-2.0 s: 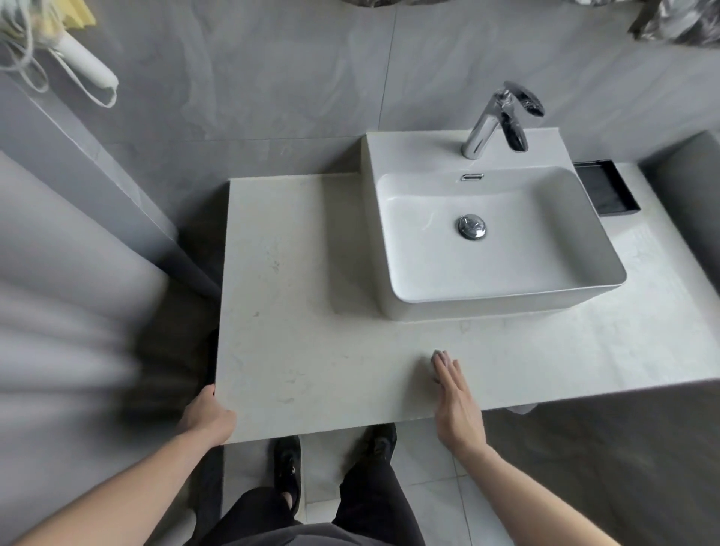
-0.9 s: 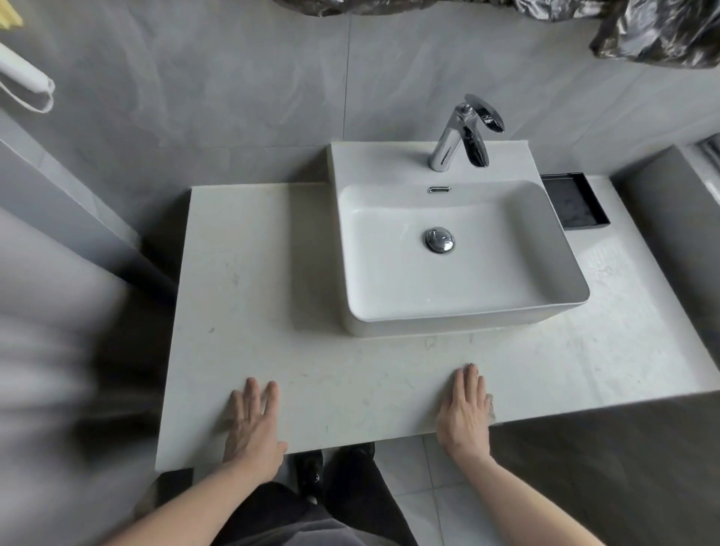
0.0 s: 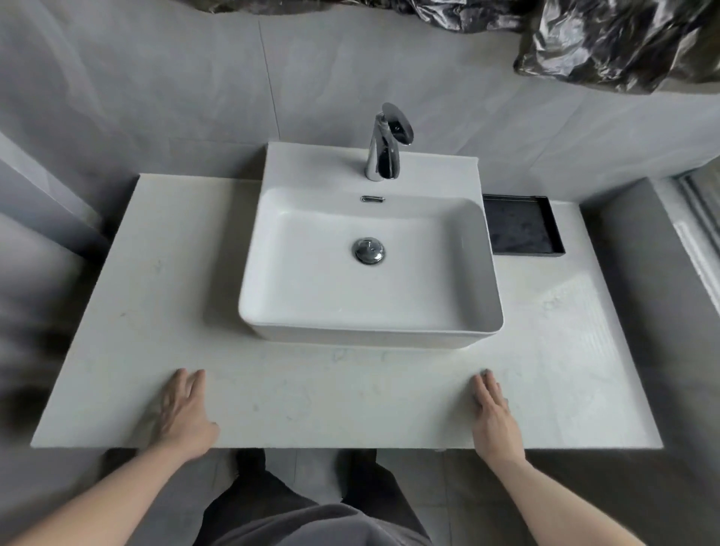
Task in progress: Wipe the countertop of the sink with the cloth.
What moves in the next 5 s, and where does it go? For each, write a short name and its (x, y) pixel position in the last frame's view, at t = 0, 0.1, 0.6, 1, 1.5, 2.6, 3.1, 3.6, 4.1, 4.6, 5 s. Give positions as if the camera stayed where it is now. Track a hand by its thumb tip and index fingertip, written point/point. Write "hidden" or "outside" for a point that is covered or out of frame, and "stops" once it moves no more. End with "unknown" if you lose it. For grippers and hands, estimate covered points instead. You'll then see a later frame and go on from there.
small grey cloth: (486, 394) (498, 391) (437, 390) (561, 380) (470, 408) (572, 384) (599, 351) (491, 346) (385, 371) (310, 361) (283, 353)
left hand: (210, 422)/(196, 369) (248, 419)/(232, 365) (318, 426)/(278, 369) (318, 425)/(279, 368) (319, 425)/(277, 368) (336, 424)/(305, 383) (360, 422)/(335, 385) (318, 435)/(295, 395) (277, 438)/(262, 397) (265, 424)/(249, 389) (282, 389)/(297, 349)
right hand: (493, 423)/(480, 376) (507, 419)/(490, 375) (434, 420)/(411, 370) (566, 409)/(554, 365) (457, 439)/(440, 381) (585, 429)/(576, 377) (610, 383)/(600, 347) (504, 382)/(484, 340) (408, 403)/(383, 361) (305, 379)/(295, 363) (325, 358)/(301, 345)

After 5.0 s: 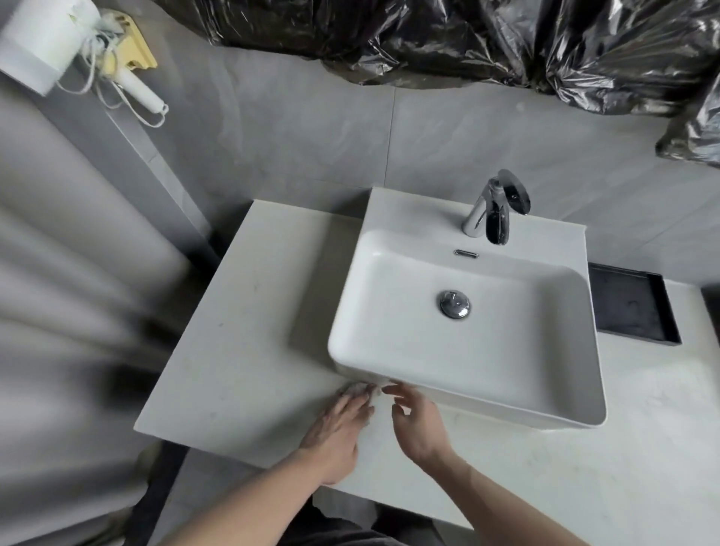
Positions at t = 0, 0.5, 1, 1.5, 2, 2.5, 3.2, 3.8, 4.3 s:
small grey cloth: (359, 394) (241, 375) (230, 335) (254, 273) (296, 225) (282, 235) (351, 230) (274, 214) (330, 230)
left hand: (353, 431)/(373, 393) (221, 397)/(250, 361) (217, 369)/(226, 331) (246, 302)/(254, 268) (293, 248)/(299, 215) (277, 253)/(278, 221) (336, 251)/(345, 218) (263, 229)/(276, 203) (324, 246)/(339, 226)
right hand: (402, 411)/(379, 392) (334, 383)/(327, 357) (329, 344)/(334, 301) (349, 295)/(360, 256) (347, 285)/(357, 247) (346, 283)/(346, 236) (339, 286)/(358, 249) stops

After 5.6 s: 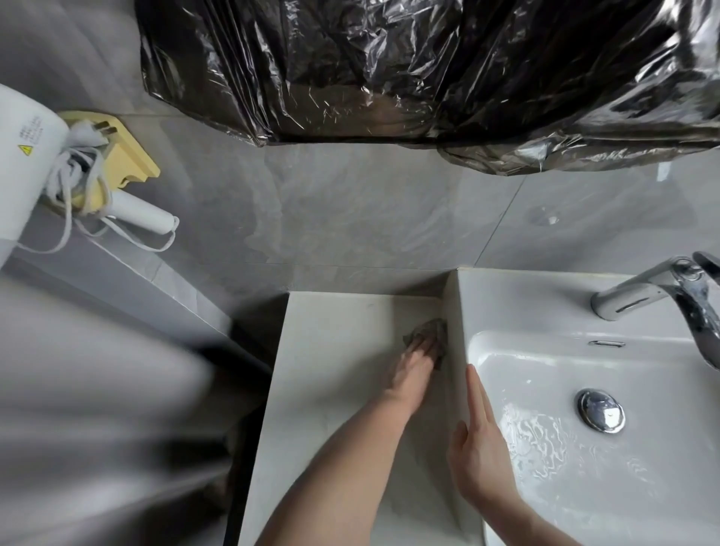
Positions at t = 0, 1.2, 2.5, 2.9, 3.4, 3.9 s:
small grey cloth: (428, 341) (406, 389) (309, 420) (317, 450) (431, 488) (270, 505)
left hand: (420, 359)/(439, 331) (397, 417)/(412, 400) (297, 461)/(318, 425) (310, 503)/(331, 458) (403, 533)/(437, 495) outside/(285, 513)
right hand: (465, 425)/(471, 371) (470, 431)/(471, 370) (470, 477)/(480, 419) (468, 490)/(481, 428) (466, 500)/(481, 440) (466, 501)/(481, 441)

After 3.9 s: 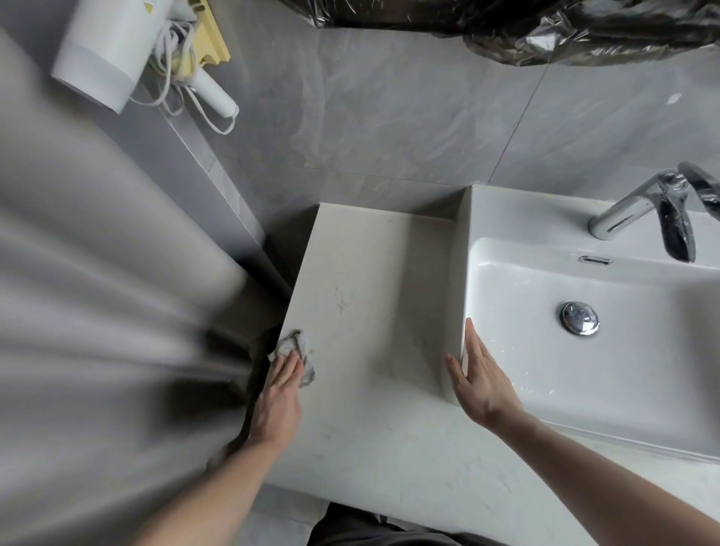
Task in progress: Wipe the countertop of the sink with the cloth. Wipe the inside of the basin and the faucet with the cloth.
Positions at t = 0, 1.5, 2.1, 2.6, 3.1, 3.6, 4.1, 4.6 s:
small grey cloth: (292, 358) (464, 441) (325, 456) (324, 441) (420, 449) (599, 362) (499, 402) (652, 434)
left hand: (289, 397)/(304, 366) (438, 484)/(471, 482) (314, 489)/(335, 457) (230, 477)/(248, 443) (293, 448)/(319, 430) (446, 336)/(454, 305) (464, 328)/(466, 311) (462, 329)/(477, 321)
right hand: (450, 354)/(469, 318) (457, 372)/(465, 347) (443, 442)/(444, 389) (300, 472)/(313, 418) (416, 447)/(413, 417) (600, 356)/(585, 337) (513, 411)/(491, 397) (669, 432)/(650, 440)

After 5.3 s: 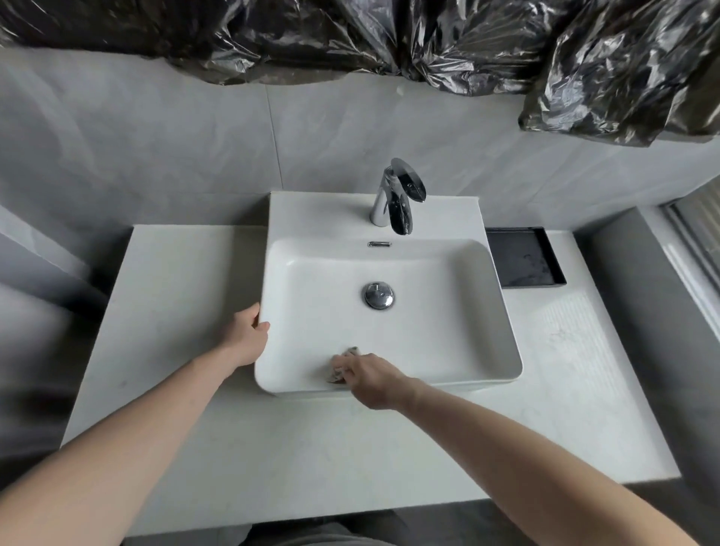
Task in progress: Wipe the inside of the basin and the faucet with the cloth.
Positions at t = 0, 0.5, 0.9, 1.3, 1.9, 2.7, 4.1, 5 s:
small grey cloth: (344, 366) (489, 374) (492, 353) (478, 287) (483, 332) (409, 224) (385, 270) (276, 212)
left hand: (262, 325)/(277, 317) (261, 326)/(274, 321) (259, 327)/(273, 319) (258, 326)/(270, 315) (259, 327)/(272, 312) (254, 316)/(253, 322) (261, 311)/(259, 320) (266, 308)/(257, 315)
right hand: (350, 371)/(344, 383) (513, 372)/(504, 384) (517, 355)/(487, 348) (488, 293)/(471, 286) (503, 339)/(490, 342) (417, 235)/(407, 217) (394, 284)/(374, 277) (276, 236)/(263, 214)

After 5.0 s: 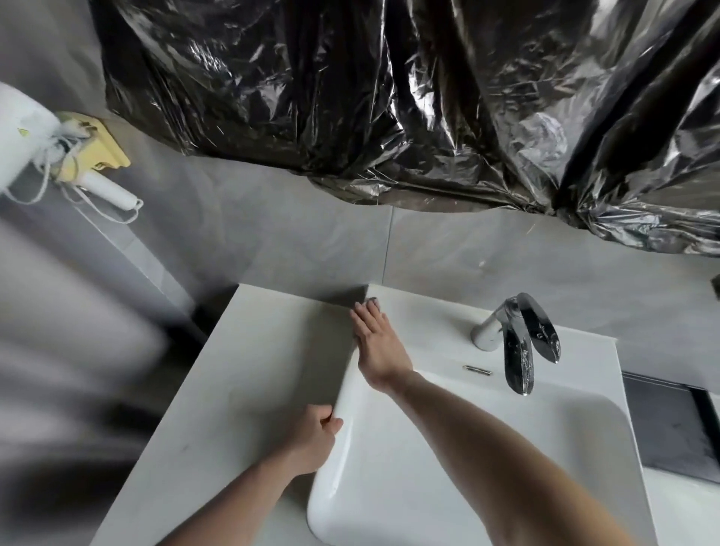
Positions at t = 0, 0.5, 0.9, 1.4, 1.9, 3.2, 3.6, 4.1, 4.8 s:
small grey cloth: (370, 308) (450, 316) (354, 366) (332, 520) outside hidden (405, 361) (514, 395) (527, 306)
left hand: (336, 419)/(326, 431) (337, 421)/(333, 439) (334, 423)/(330, 440) (321, 444)/(342, 433) (324, 449)/(336, 452) (322, 445)/(338, 445) (322, 445)/(338, 448) (325, 447)/(341, 450) (322, 448)/(332, 454)
right hand: (364, 334)/(356, 307) (438, 330)/(439, 314) (370, 385)/(356, 351) (348, 527)/(325, 521) outside (464, 376)/(454, 364) (394, 366)/(398, 362) (503, 395)/(511, 385) (536, 323)/(523, 288)

